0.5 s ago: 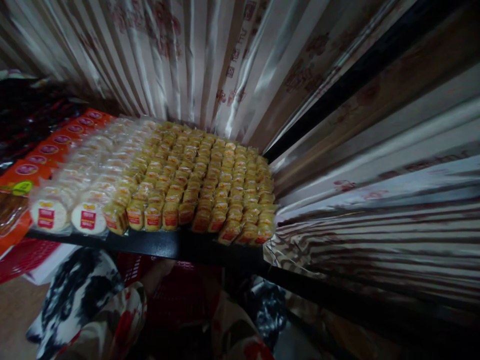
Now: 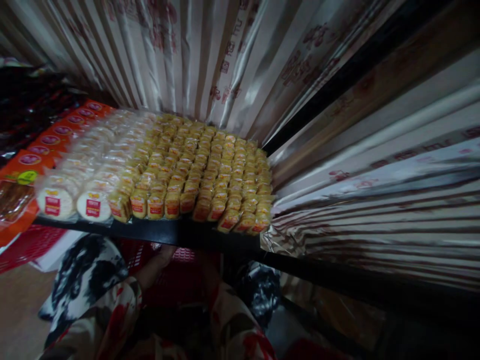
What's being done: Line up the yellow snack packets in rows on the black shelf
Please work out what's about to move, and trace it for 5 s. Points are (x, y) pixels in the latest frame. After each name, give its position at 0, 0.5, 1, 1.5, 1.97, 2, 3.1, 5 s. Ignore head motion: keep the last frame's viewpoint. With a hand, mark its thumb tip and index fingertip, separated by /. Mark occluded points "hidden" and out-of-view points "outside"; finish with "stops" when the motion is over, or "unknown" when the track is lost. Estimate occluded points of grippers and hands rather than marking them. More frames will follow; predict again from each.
yellow snack packet with red label: hidden (167, 248) (174, 269) (181, 265) (201, 237) (203, 236) (215, 219) (200, 211)

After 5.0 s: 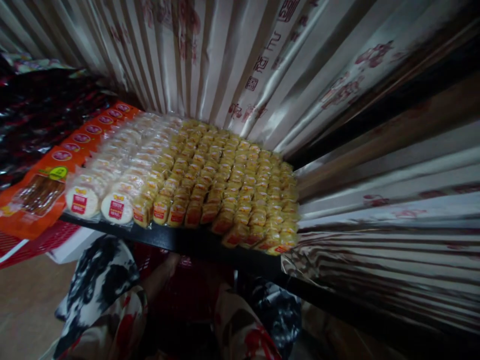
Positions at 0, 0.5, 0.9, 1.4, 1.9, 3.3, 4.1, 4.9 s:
yellow snack packet with red label: hidden hidden (177, 253) (177, 271) (211, 245) (222, 230) (218, 234) (218, 234)

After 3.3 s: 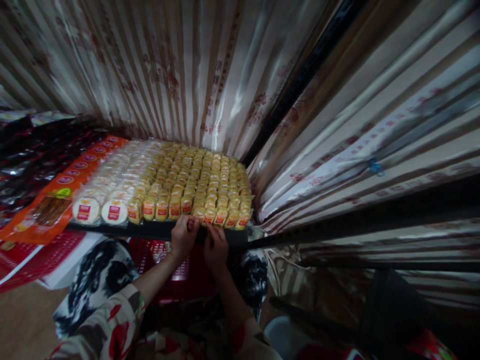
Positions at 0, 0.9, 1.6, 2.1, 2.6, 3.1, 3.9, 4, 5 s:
yellow snack packet with red label: hidden hidden hidden hidden hidden (165, 256) (165, 254) (166, 254) (182, 214)
left hand: (196, 219)/(195, 222) (172, 255)/(175, 258) unknown
right hand: (211, 234)/(206, 221) (183, 265)/(177, 265) unknown

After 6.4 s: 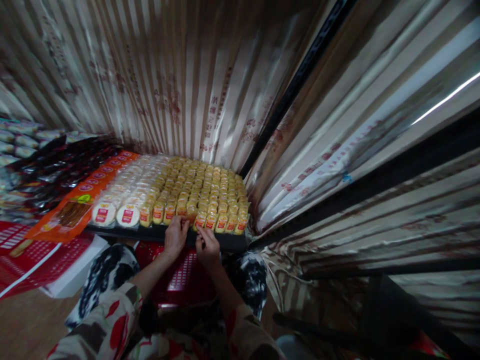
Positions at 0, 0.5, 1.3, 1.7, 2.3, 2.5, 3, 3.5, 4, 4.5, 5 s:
left hand: (186, 221)/(185, 221) (186, 222)/(186, 221) (185, 223)/(187, 218) (190, 215)/(189, 205) (173, 222)/(170, 209) (172, 223)/(171, 209) (171, 228)/(172, 216) (167, 233)/(169, 217) (169, 232)/(173, 218) (186, 230)/(195, 217) (185, 230)/(195, 217)
right hand: (200, 238)/(195, 226) (206, 235)/(207, 222) (197, 225)/(200, 211) (197, 225)/(200, 211) (197, 226)/(200, 212) (196, 226)/(200, 212) (194, 235)/(195, 220) (161, 206)/(163, 192) (164, 192)/(168, 183) (191, 174)/(195, 170) (179, 176)/(182, 170)

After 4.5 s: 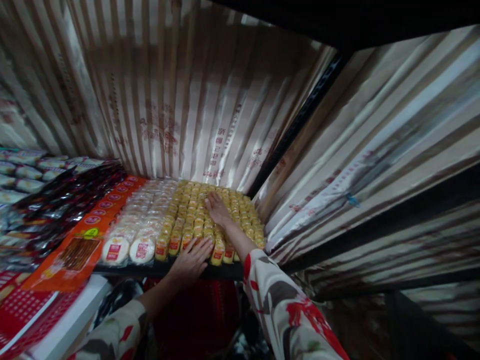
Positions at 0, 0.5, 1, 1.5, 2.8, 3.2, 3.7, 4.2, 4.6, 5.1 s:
left hand: (205, 262)/(214, 247) (205, 262)/(214, 247) (205, 261)/(214, 247) (206, 262)/(214, 248) (214, 282)/(225, 270) (227, 284)/(238, 271) (235, 281)/(241, 262) stops
right hand: (206, 200)/(207, 195) (192, 202)/(193, 195) (191, 203)/(193, 195) (180, 201)/(184, 192) (245, 251)/(238, 241) (251, 249)/(244, 238) (220, 209)/(221, 200) (215, 208)/(217, 200) (220, 205)/(224, 198) (212, 203)/(216, 196)

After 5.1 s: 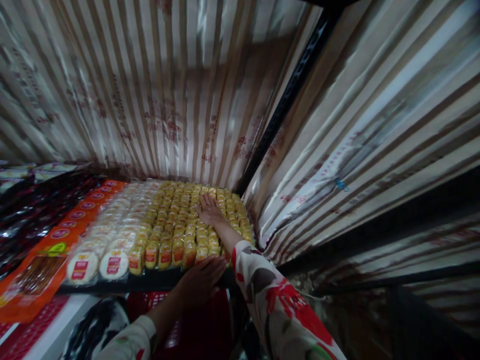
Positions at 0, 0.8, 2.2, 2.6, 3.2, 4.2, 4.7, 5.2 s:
right hand: (196, 205)/(202, 197) (185, 206)/(190, 195) (160, 210)/(166, 197) (178, 210)/(183, 196) (228, 279)/(229, 259) (216, 286)/(213, 268) (202, 290)/(200, 269) (201, 295)/(198, 275)

